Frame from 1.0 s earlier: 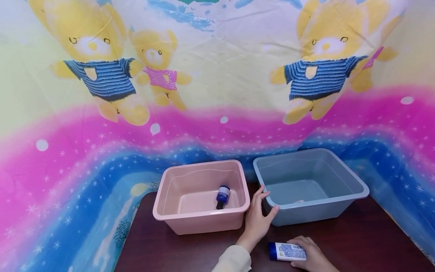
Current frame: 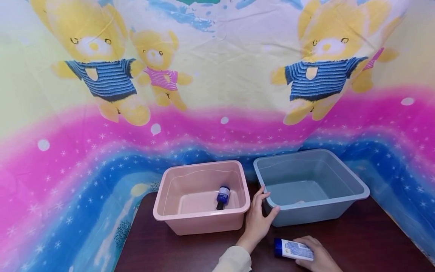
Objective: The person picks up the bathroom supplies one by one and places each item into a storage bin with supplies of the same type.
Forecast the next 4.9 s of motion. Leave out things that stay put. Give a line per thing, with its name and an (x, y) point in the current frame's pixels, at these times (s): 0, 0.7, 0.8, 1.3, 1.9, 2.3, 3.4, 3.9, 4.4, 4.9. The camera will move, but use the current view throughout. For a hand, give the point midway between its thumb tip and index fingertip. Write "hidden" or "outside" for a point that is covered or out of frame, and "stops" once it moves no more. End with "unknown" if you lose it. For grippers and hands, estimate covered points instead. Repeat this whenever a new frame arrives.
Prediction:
white bottle with blue cap: (294, 250) (300, 248) (301, 248) (304, 246) (306, 242) (309, 239) (309, 225) (307, 217) (305, 210) (305, 205)
right hand: (296, 252) (302, 250) (303, 250) (307, 248) (308, 244) (310, 241) (312, 225) (311, 219) (309, 211) (309, 207)

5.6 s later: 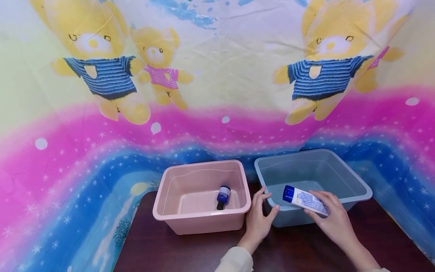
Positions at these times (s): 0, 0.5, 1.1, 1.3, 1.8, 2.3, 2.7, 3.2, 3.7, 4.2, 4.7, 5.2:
white bottle with blue cap: (306, 200) (306, 196) (303, 191) (303, 189) (301, 187) (301, 185) (301, 185) (300, 185) stops
right hand: (311, 202) (311, 197) (308, 192) (307, 191) (306, 189) stops

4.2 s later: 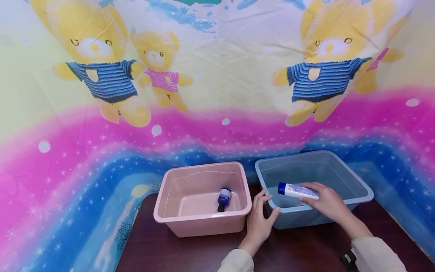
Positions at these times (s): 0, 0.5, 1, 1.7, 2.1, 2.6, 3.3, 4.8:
left hand: (278, 202) (278, 202) (278, 202) (278, 203) (278, 202) (278, 202) (277, 200) (278, 234)
right hand: (303, 192) (303, 191) (304, 189) (303, 188) (306, 185) (306, 184) (311, 185) (305, 210)

